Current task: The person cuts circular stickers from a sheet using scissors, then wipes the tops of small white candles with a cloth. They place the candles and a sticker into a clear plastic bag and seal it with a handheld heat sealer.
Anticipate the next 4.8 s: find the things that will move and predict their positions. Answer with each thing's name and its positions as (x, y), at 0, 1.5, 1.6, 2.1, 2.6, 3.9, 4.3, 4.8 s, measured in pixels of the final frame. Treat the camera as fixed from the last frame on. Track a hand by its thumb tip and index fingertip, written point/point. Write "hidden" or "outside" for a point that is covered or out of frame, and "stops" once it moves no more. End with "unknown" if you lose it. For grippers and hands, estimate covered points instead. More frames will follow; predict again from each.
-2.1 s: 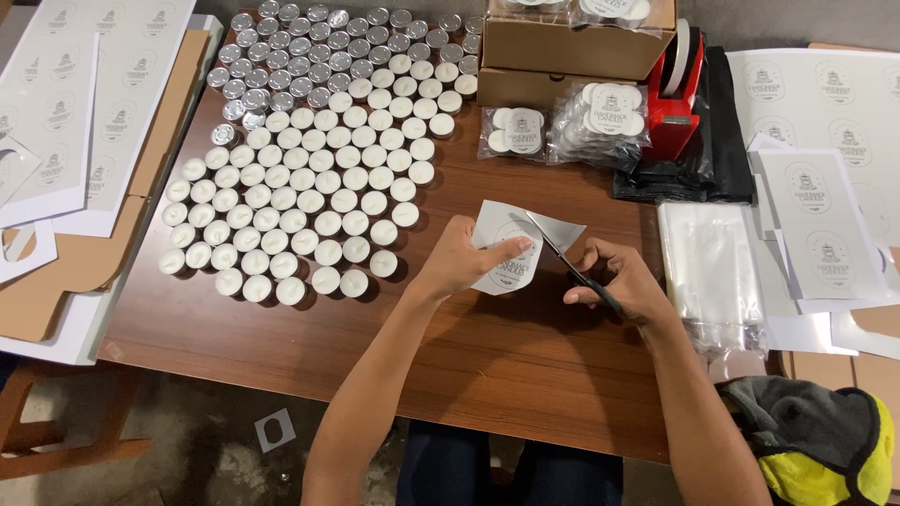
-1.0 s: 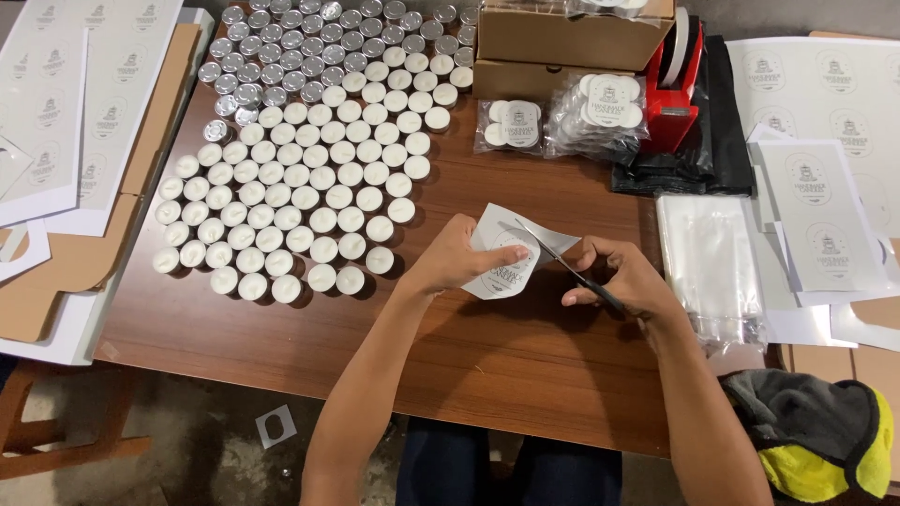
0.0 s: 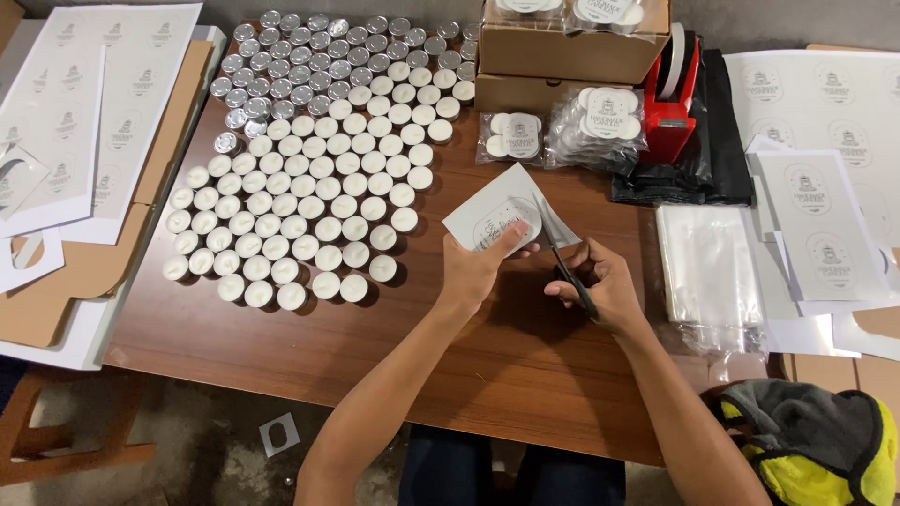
sticker sheet offcut: (512, 187) (517, 195) (517, 196) (518, 197) (520, 202) (539, 197) (529, 197) (529, 195)
left hand: (525, 227)/(514, 216) (539, 237)/(525, 229) (535, 239)/(523, 230) (531, 238)/(523, 230) (529, 246)/(524, 235) (519, 237)/(506, 235) (541, 227)/(535, 231) (530, 228)/(527, 236)

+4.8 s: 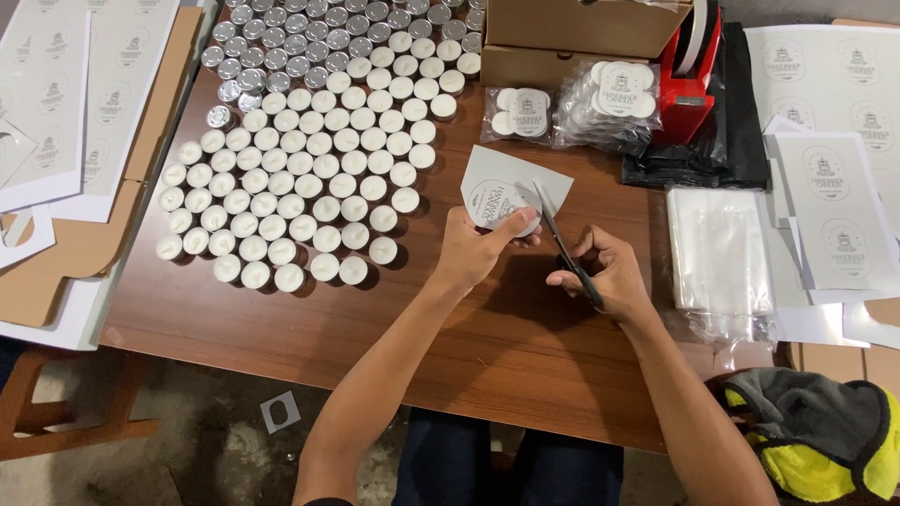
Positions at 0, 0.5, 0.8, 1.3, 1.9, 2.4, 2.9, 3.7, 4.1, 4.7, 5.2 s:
left hand: (537, 211)/(534, 219) (540, 214)/(538, 220) (546, 220)/(544, 223) (536, 223)/(533, 230) (529, 235)/(525, 237) (532, 211)/(526, 223) (532, 202)/(527, 220) (529, 208)/(527, 223) (530, 213)/(528, 226) (535, 216)/(531, 226) (523, 201)/(522, 211)

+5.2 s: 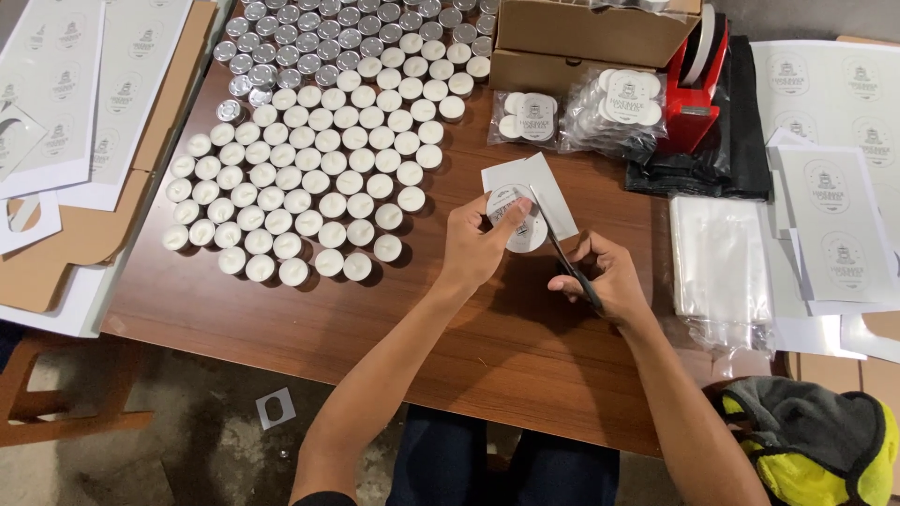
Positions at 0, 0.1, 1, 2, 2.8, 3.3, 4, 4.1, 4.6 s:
sticker sheet offcut: (546, 184) (544, 185) (551, 190) (556, 186) (554, 188) (559, 190) (526, 161) stops
left hand: (529, 202)/(527, 213) (528, 203)/(525, 214) (539, 206)/(537, 216) (544, 209)/(550, 227) (538, 214)/(543, 231) (539, 218)/(544, 229) (540, 219)/(545, 236) (540, 222)/(546, 239) (539, 224)/(543, 243)

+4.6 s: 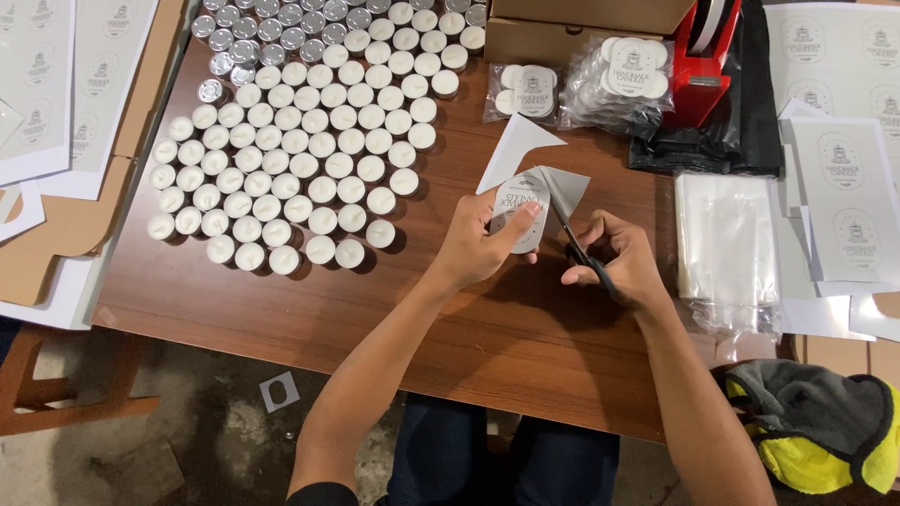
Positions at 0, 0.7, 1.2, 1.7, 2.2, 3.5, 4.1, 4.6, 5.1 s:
left hand: (537, 207)/(541, 227) (539, 207)/(543, 228) (539, 207)/(543, 228) (539, 207)/(543, 228) (535, 201)/(539, 221) (526, 190)/(536, 215) (528, 197)/(535, 218) stops
right hand: (567, 273)/(589, 245) (564, 275)/(584, 250) (564, 274)/(584, 251) (562, 272)/(586, 251) (557, 272)/(578, 251) (554, 279)/(574, 259) (560, 274)/(590, 252) (564, 271)/(589, 246) (564, 272)/(594, 251)

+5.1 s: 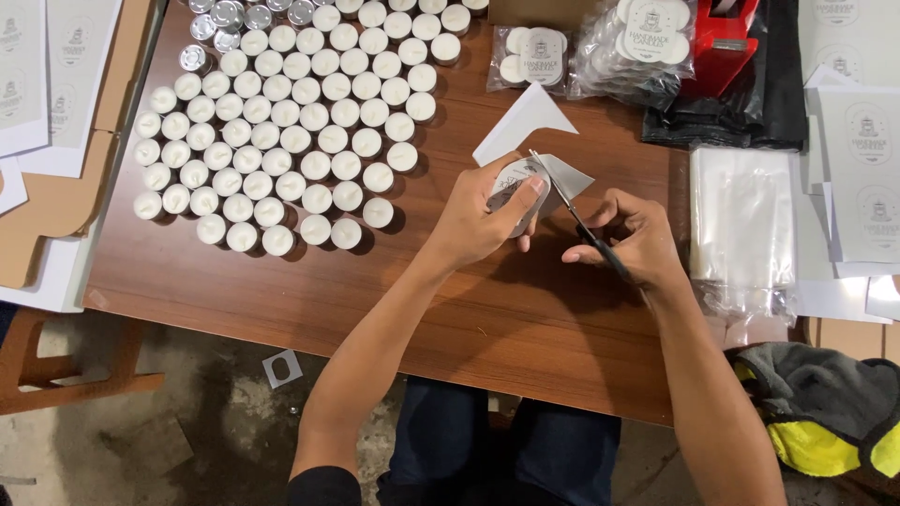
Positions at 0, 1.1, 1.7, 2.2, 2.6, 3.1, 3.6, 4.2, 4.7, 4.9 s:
black-handled scissors: (579, 222) (587, 215) (580, 221) (577, 222) (579, 221) (582, 224) (583, 225) (580, 227) (627, 194) (641, 201)
sticker sheet offcut: (529, 114) (535, 110) (537, 117) (522, 128) (530, 128) (545, 123) (549, 124) (542, 143) (498, 172) (535, 229)
left hand: (538, 181)/(539, 205) (540, 164)/(540, 172) (540, 173)/(542, 183) (543, 176)/(548, 186) (547, 180)/(549, 191) (546, 188)/(546, 200) (541, 193)/(543, 205) (539, 199)/(539, 211) (524, 199)/(535, 204) (513, 196)/(519, 188)
right hand: (571, 254)/(603, 232) (569, 250)/(596, 225) (564, 253)/(591, 231) (561, 254)/(588, 233) (561, 255)/(586, 230) (572, 252)/(598, 228) (566, 258)/(596, 236) (560, 260)/(592, 239) (591, 224)/(628, 203) (612, 223)/(630, 207)

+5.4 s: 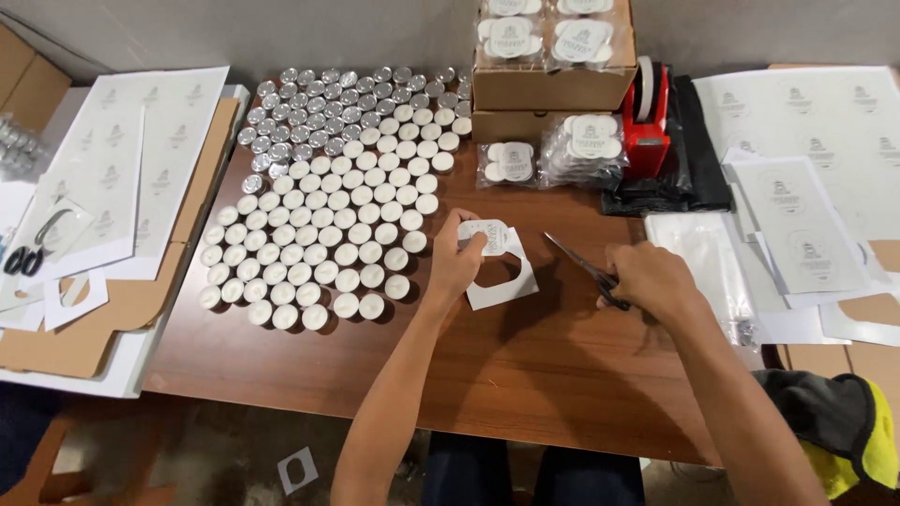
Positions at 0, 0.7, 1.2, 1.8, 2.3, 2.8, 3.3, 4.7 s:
black-handled scissors: (593, 271) (622, 300) (622, 300) (622, 300) (622, 300) (622, 300) (622, 300) hidden
oval printed sticker: (484, 236) (472, 236) (474, 233) (530, 266) (509, 255) stops
sticker sheet offcut: (506, 288) (503, 292) (499, 273) (680, 273) (886, 274) (879, 265) (879, 265) hidden
grey and yellow cloth: (827, 426) (827, 426) (827, 426) (827, 426) (827, 426) (827, 426) (786, 414) (580, 319)
left hand: (478, 236)/(483, 230) (463, 240)/(465, 228) (466, 237)/(465, 224) (525, 263)/(524, 260) (504, 242)/(487, 210) (499, 241)/(489, 251) (478, 241)/(474, 248) (422, 253)/(410, 243)
right hand: (613, 305)/(618, 291) (495, 258)/(506, 240) (510, 240)/(511, 228) (850, 234)/(859, 238) (840, 266)/(856, 265) (681, 346)/(700, 332) (818, 419)/(886, 414) (600, 262)/(588, 248)

